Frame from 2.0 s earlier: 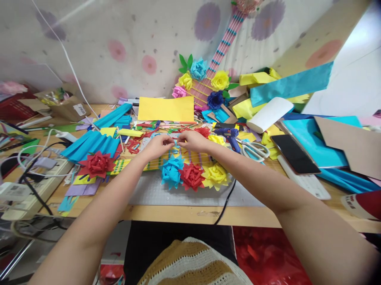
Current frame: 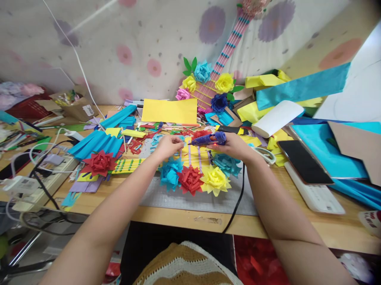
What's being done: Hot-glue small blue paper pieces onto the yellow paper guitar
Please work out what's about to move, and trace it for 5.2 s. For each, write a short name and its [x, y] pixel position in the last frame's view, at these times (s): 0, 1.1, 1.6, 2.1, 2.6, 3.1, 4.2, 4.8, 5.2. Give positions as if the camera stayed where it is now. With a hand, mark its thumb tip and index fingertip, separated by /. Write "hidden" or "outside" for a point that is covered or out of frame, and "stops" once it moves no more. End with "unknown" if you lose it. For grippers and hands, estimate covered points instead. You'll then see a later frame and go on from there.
blue hot glue gun: [211, 139] [210, 140] [209, 140] [209, 140] [242, 123] [231, 138] hidden hidden hidden
small blue paper piece: [184, 143] [185, 144] [185, 145] [185, 145] [176, 143] [171, 143] [177, 141] stops
left hand: [185, 146]/[183, 147] [185, 147]/[184, 149] [184, 147]/[184, 149] [184, 147]/[184, 149] [175, 145]/[174, 145] [169, 145]/[168, 141] [175, 143]/[175, 140] [178, 143]/[178, 141] [178, 143]/[176, 138]
right hand: [207, 146]/[208, 145] [206, 146]/[206, 145] [206, 147]/[207, 145] [206, 147]/[206, 145] [233, 130]/[234, 134] [225, 143]/[232, 145] [204, 121]/[207, 121] [206, 123]/[208, 123] [207, 123]/[208, 123]

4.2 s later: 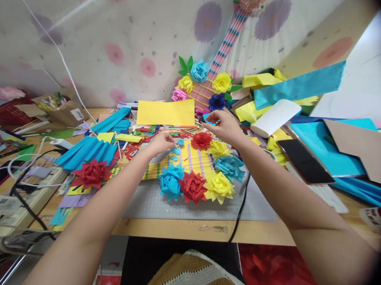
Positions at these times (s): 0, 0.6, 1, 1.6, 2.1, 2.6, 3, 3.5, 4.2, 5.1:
left hand: [174, 147]/[173, 144] [177, 147]/[177, 145] [177, 147]/[174, 142] [178, 146]/[175, 141] [180, 147]/[175, 137] [169, 146]/[168, 143] [166, 153]/[165, 151] [166, 147]/[162, 146] [173, 151]/[169, 154] [173, 155]/[173, 155]
right hand: [204, 124]/[207, 123] [206, 126]/[208, 125] [207, 125]/[208, 125] [208, 126]/[210, 126] [209, 126]/[210, 126] [229, 132]/[229, 132] [257, 128]/[260, 129] [255, 134]/[255, 134] [248, 135]/[247, 139] [251, 133]/[244, 147]

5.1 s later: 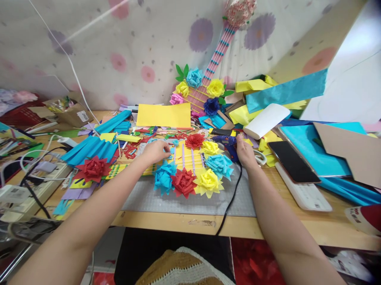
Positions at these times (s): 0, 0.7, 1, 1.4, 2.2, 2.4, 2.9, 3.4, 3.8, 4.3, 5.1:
right hand: [239, 134]/[235, 148] [237, 134]/[231, 147] [237, 135]/[231, 147] [237, 135]/[231, 147] [240, 134]/[236, 149] [239, 134]/[236, 149] [238, 134]/[234, 148] [238, 134]/[234, 149] [240, 134]/[235, 147] [243, 131]/[243, 132] [173, 154]/[171, 145]

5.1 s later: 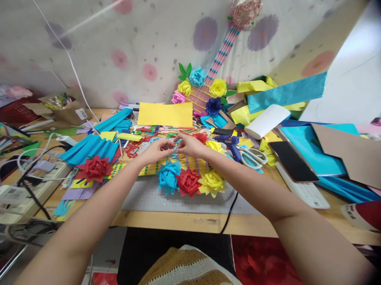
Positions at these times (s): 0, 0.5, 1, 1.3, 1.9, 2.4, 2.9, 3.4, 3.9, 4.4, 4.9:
blue hot glue gun: [230, 142] [230, 142] [230, 142] [230, 142] [229, 141] [217, 141] [213, 143] [212, 142] [214, 140] [212, 142] [231, 133]
small blue paper piece: [174, 147] [171, 147] [170, 144] [170, 144] [182, 144] [186, 146] [186, 146] [187, 146] [187, 146] [186, 147] [184, 144]
left hand: [176, 152]/[175, 149] [171, 153]/[168, 150] [169, 149]/[167, 148] [171, 147]/[168, 147] [181, 147]/[179, 144] [185, 149]/[183, 146] [186, 149]/[183, 147] [186, 150]/[184, 148] [187, 150]/[185, 147] [186, 149]/[184, 145] [187, 146]/[180, 140]
right hand: [176, 153]/[174, 144] [176, 154]/[173, 146] [179, 153]/[172, 148] [189, 149]/[185, 143] [223, 147]/[231, 149] [214, 149]/[215, 147] [209, 151]/[208, 147] [209, 150]/[208, 146] [210, 148]/[208, 144] [210, 150]/[209, 146] [224, 140]/[225, 139]

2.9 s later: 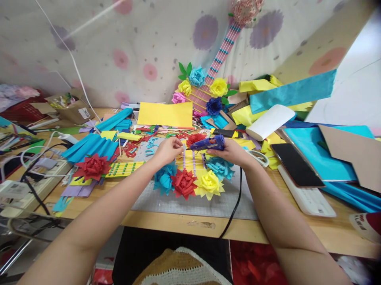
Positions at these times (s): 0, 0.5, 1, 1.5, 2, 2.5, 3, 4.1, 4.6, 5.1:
blue hot glue gun: [210, 143] [210, 143] [212, 141] [210, 142] [230, 133] [229, 143] stops
small blue paper piece: [183, 146] [184, 147] [184, 146] [183, 147] [181, 144] [172, 141] [178, 146] [172, 148] hidden hidden
left hand: [183, 150]/[181, 147] [183, 151]/[181, 148] [184, 151]/[182, 147] [183, 150]/[181, 146] [184, 146]/[177, 140] [174, 141]/[167, 138] [179, 148]/[178, 145] [168, 146]/[166, 140] [173, 148]/[171, 139] [175, 145]/[175, 137]
right hand: [206, 152]/[205, 147] [206, 150]/[206, 147] [207, 149]/[206, 145] [206, 151]/[206, 146] [221, 141]/[223, 140] [222, 150]/[227, 147] [197, 142]/[200, 139] [181, 144]/[182, 145] stops

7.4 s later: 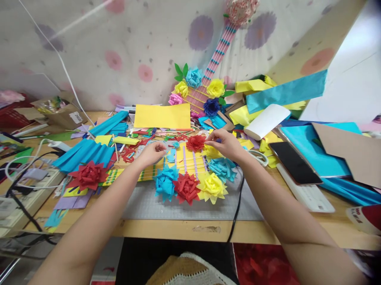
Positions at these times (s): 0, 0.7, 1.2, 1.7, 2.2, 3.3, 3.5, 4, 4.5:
blue hot glue gun: [229, 143] [229, 143] [230, 144] [245, 132] [220, 151] [219, 151] [219, 151] [240, 142] [222, 150]
small blue paper piece: hidden [173, 155] [171, 148] [179, 151] [192, 152] stops
left hand: [167, 152]/[165, 150] [171, 160]/[172, 160] [170, 150]/[168, 149] [180, 155]/[176, 151] [191, 155]/[186, 148] stops
right hand: [205, 141]/[209, 143] [234, 136]/[234, 142] [231, 145]/[234, 142] [233, 139]/[233, 140] [214, 159]/[213, 153] [213, 159]/[214, 153] [213, 158]/[214, 152] [228, 149]/[229, 150] [215, 159]/[212, 150]

